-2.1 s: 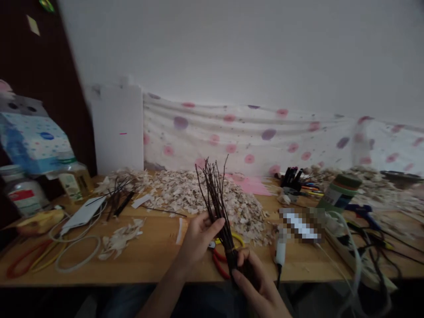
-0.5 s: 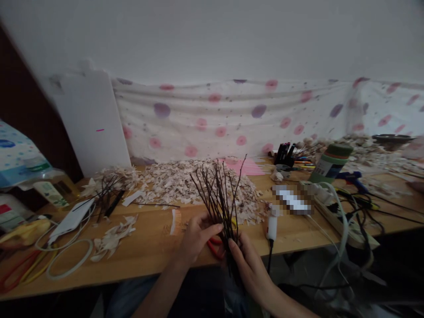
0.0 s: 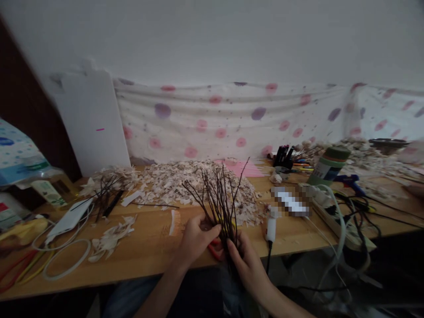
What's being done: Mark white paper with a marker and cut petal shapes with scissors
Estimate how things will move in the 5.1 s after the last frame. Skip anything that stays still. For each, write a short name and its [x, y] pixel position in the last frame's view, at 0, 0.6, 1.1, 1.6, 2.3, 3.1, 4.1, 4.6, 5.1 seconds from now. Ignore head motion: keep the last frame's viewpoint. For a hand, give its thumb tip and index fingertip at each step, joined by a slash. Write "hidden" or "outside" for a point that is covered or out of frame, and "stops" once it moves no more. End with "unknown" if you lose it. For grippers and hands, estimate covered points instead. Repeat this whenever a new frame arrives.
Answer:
large bundle of dark twigs: [226, 228] [223, 227] [220, 225] [216, 227] [217, 227] [221, 235] [224, 233] [222, 240] [216, 246]
left hand: [224, 227]/[219, 225] [220, 226]/[219, 220] [211, 213]/[207, 212] [205, 206]/[201, 202] [213, 208]/[213, 213] [205, 209]/[203, 204] [215, 211]/[215, 214] [208, 212]/[213, 225] [200, 204]/[204, 217]
right hand: [228, 239]/[223, 236] [226, 237]/[220, 232] [224, 238]/[220, 238] [223, 240]/[218, 235] [220, 240]/[217, 237] [219, 241]/[210, 228] [223, 238]/[216, 239] [218, 242]/[209, 237] [212, 242]/[207, 262]

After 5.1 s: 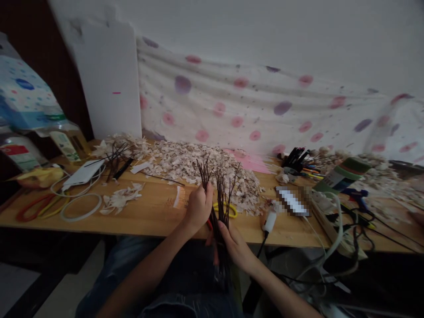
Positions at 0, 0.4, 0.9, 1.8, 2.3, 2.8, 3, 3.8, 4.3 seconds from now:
large bundle of dark twigs: [221, 224] [221, 224] [225, 219] [243, 213] [242, 214] [246, 214] [244, 213] [235, 220] [236, 219]
left hand: [211, 184]/[212, 197] [209, 177]/[210, 190] [217, 174]/[218, 189] [237, 223]/[237, 228] [230, 224]/[229, 229] [236, 228]/[235, 231] [236, 202]/[235, 203] [230, 193]/[226, 207] [229, 190]/[226, 203]
right hand: [218, 220]/[208, 236] [218, 219]/[209, 233] [221, 219]/[216, 230] [241, 209]/[233, 225] [237, 208]/[230, 214] [245, 206]/[239, 212] [241, 208]/[235, 214] [230, 213]/[221, 220] [230, 212]/[224, 219]

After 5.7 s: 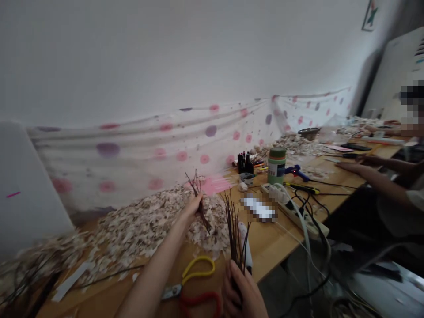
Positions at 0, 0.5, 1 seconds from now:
large bundle of dark twigs: [238, 254] [235, 246] [233, 239]
small bunch of forked twigs: [199, 202] [224, 183] [223, 181]
left hand: [204, 193]/[206, 200] [230, 176]/[229, 177] [224, 200]/[223, 200]

